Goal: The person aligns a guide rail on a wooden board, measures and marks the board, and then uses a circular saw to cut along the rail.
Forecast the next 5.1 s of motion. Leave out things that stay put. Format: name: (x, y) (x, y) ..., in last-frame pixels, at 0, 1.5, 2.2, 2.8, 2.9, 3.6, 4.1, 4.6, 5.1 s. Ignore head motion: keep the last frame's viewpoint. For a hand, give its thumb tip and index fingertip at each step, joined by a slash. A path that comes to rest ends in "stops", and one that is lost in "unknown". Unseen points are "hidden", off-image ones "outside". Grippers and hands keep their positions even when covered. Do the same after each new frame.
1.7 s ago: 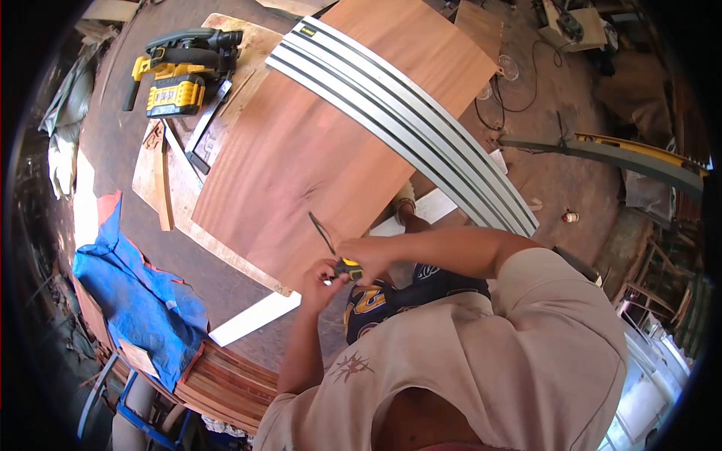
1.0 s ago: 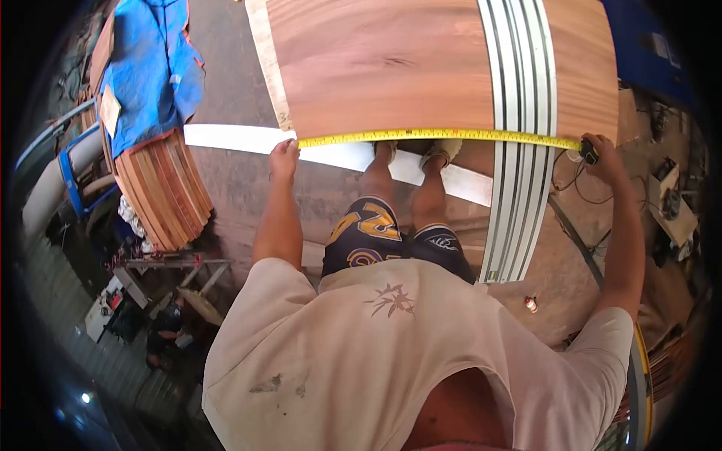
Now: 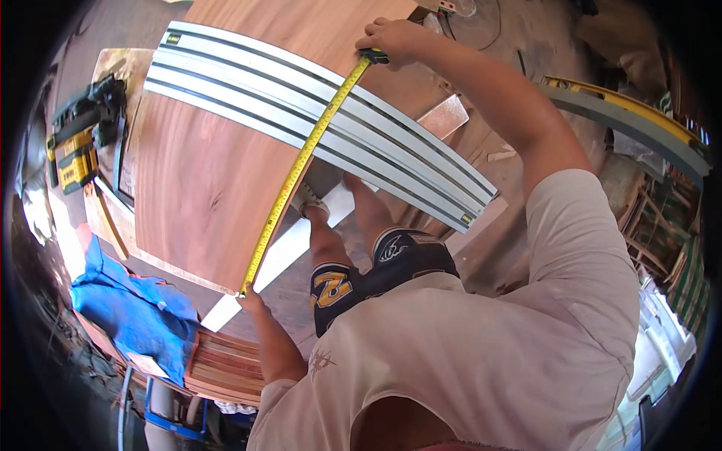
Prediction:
yellow and black tape measure: (375, 55) (369, 63) (354, 159) (216, 251) (193, 248) (175, 245) (175, 245) (204, 249) (217, 269)
left hand: (246, 282)/(240, 285) (266, 233)/(234, 223) (264, 291)/(246, 285) (230, 295)/(207, 291) (224, 282)/(201, 281) (235, 260)/(200, 263) (240, 261)/(203, 262) (222, 259)/(208, 253) (221, 277)/(219, 276)
right hand: (393, 63)/(360, 49) (389, 64)/(364, 48) (354, 171)/(349, 154) (215, 263)/(205, 246) (198, 261)/(185, 247) (137, 216)/(123, 193) (180, 250)/(157, 236) (211, 265)/(204, 243) (218, 292)/(217, 265)

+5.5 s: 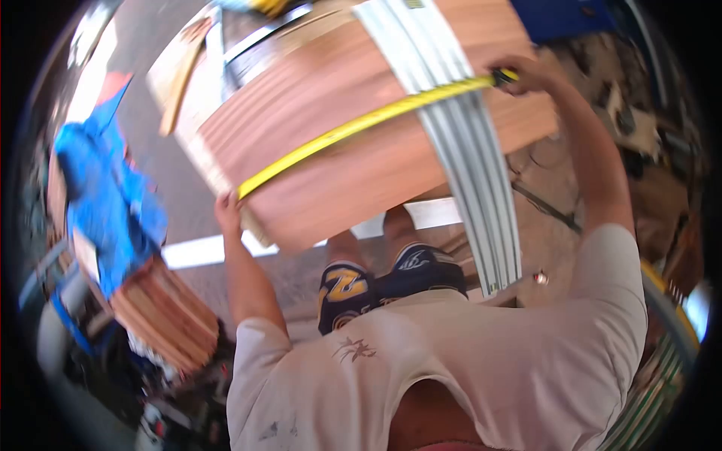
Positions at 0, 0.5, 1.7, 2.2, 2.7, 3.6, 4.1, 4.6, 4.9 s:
yellow and black tape measure: (505, 76) (491, 69) (478, 75) (485, 74) (483, 74) (501, 68) (491, 71) (306, 152) (257, 154)
left hand: (236, 191)/(234, 190) (225, 194)/(225, 193) (236, 179)/(234, 192) (227, 186)/(227, 192) (227, 190)/(229, 192) (227, 191)/(230, 194) (222, 200)/(221, 195) (244, 192)/(247, 183) (260, 174)/(233, 172)
right hand: (505, 90)/(487, 71) (505, 81)/(490, 62) (504, 78)/(492, 67) (504, 79)/(493, 66) (491, 82)/(476, 71) (507, 77)/(495, 62) (496, 83)/(480, 63) (302, 169)/(297, 139) (256, 169)/(244, 141)

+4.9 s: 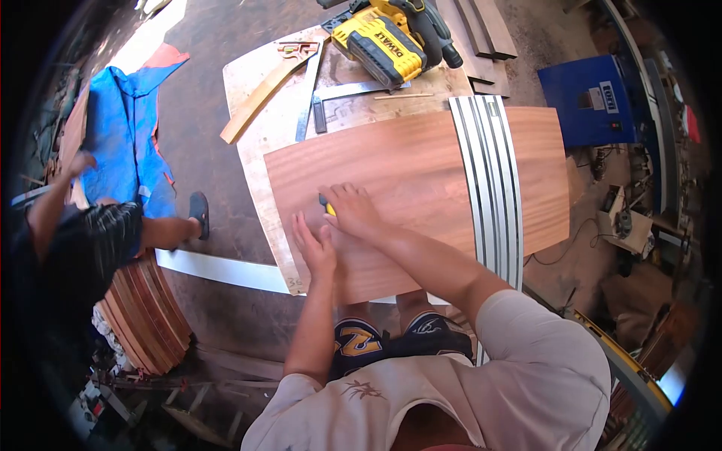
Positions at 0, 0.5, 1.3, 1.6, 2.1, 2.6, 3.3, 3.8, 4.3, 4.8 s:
yellow and black tape measure: (328, 205) (343, 188) (343, 188) (343, 188) (343, 188) (343, 188) (343, 188) (343, 188) (343, 188) (334, 193)
left hand: (328, 226)/(300, 213) (401, 226)/(390, 188) (409, 230)/(407, 185) (352, 273)/(336, 247) (318, 261)/(299, 268) (322, 261)/(302, 265) (316, 262)/(289, 265) (384, 254)/(338, 227) (392, 251)/(342, 227) (361, 251)/(346, 232)
right hand: (327, 220)/(324, 189) (408, 27)/(423, 20) (555, 246)/(557, 253) (544, 240)/(538, 236) (544, 240)/(539, 235) (544, 237)/(539, 233) (545, 235)/(540, 230) (550, 235)/(549, 236) (443, 213)/(453, 190) (335, 211)/(330, 179)

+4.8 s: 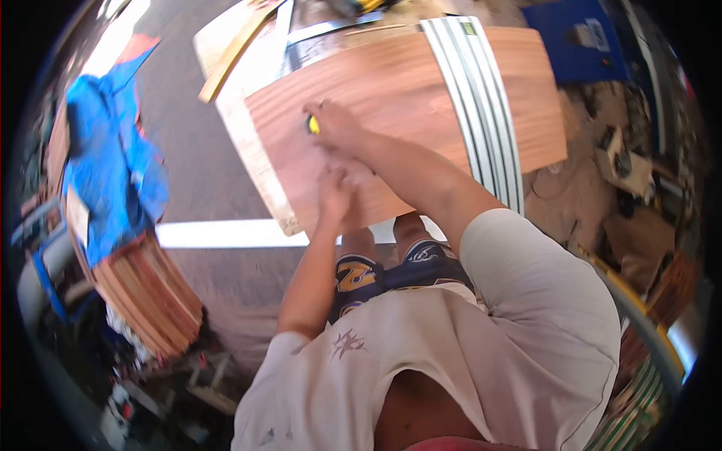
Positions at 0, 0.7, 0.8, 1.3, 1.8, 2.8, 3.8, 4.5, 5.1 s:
yellow and black tape measure: (314, 124) (512, 188) (557, 181) (598, 140) (581, 110) (575, 109) (420, 197) (258, 219) (264, 206)
left hand: (349, 181)/(332, 165) (398, 159)/(393, 159) (435, 142)/(428, 134) (482, 138)/(487, 92) (481, 138)/(485, 91) unknown
right hand: (316, 141)/(307, 111) (510, 205)/(501, 176) (552, 194)/(548, 169) (601, 151)/(594, 131) (590, 123)/(577, 106) (582, 120)/(571, 103) (414, 193)/(415, 170) (390, 180)/(395, 158) (389, 156)/(389, 144)

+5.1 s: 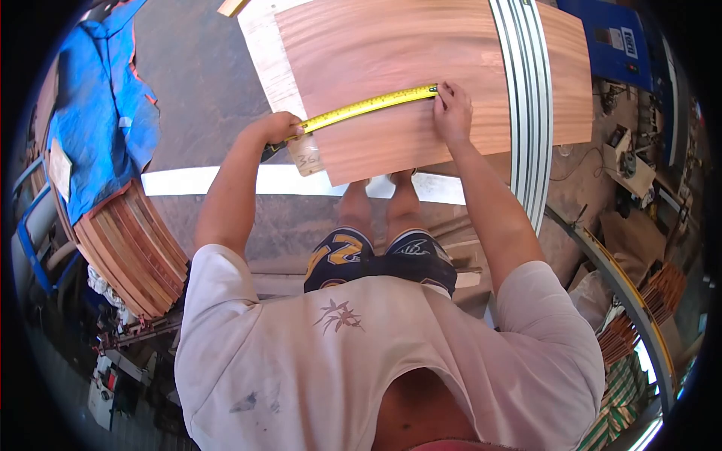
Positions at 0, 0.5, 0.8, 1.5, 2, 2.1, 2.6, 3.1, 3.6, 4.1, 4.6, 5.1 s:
yellow and black tape measure: (282, 136) (277, 139) (270, 144) (266, 149) (269, 148) (272, 146) (268, 148) (268, 147) (270, 149) (270, 151) (282, 185) (296, 228)
left hand: (302, 130)/(295, 137) (302, 129)/(295, 137) (301, 129)/(293, 141) (298, 129)/(294, 139) (300, 127)/(290, 140) (301, 126)/(290, 141) (298, 127)/(287, 141) (298, 127)/(287, 142) (298, 126)/(286, 141) (296, 128)/(286, 145) (307, 163)/(296, 181) (319, 197)/(312, 216)
right hand: (437, 98)/(438, 86) (439, 98)/(438, 88) (438, 97)/(438, 87) (424, 107)/(424, 96) (423, 107)/(423, 96) (425, 107)/(424, 95) (421, 108)/(420, 100) (421, 109)/(421, 99) (421, 111)/(421, 101) (426, 103)/(421, 94) (427, 162)/(433, 147) (416, 216)/(425, 189)

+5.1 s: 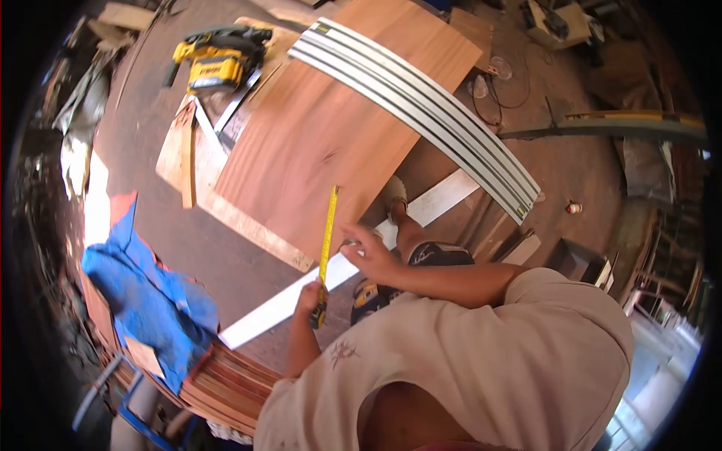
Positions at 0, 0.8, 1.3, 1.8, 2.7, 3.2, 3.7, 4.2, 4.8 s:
yellow and black tape measure: (318, 307) (417, 165) (508, 75) (479, 11) (461, 10) (484, 26) (478, 95) (382, 152) (356, 156)
silver guide rail with black stripes: (423, 101) (423, 101) (415, 104) (409, 99) (410, 94) (414, 96) (412, 92) (397, 92) (397, 92)
left hand: (319, 278)/(325, 293) (390, 138)/(403, 139) (403, 87)/(371, 59) (404, 89)/(371, 61) (406, 89)/(372, 62) (406, 91)/(372, 63) (405, 89)/(371, 63) (318, 199)/(291, 195) (296, 216)/(270, 220)
right hand: (344, 253)/(343, 231) (407, 168)/(400, 147) (490, 67)/(492, 71) (476, 13)/(476, 13) (457, 14)/(456, 15) (473, 20)/(473, 23) (459, 77)/(459, 86) (360, 137)/(367, 145) (334, 155)/(340, 149)

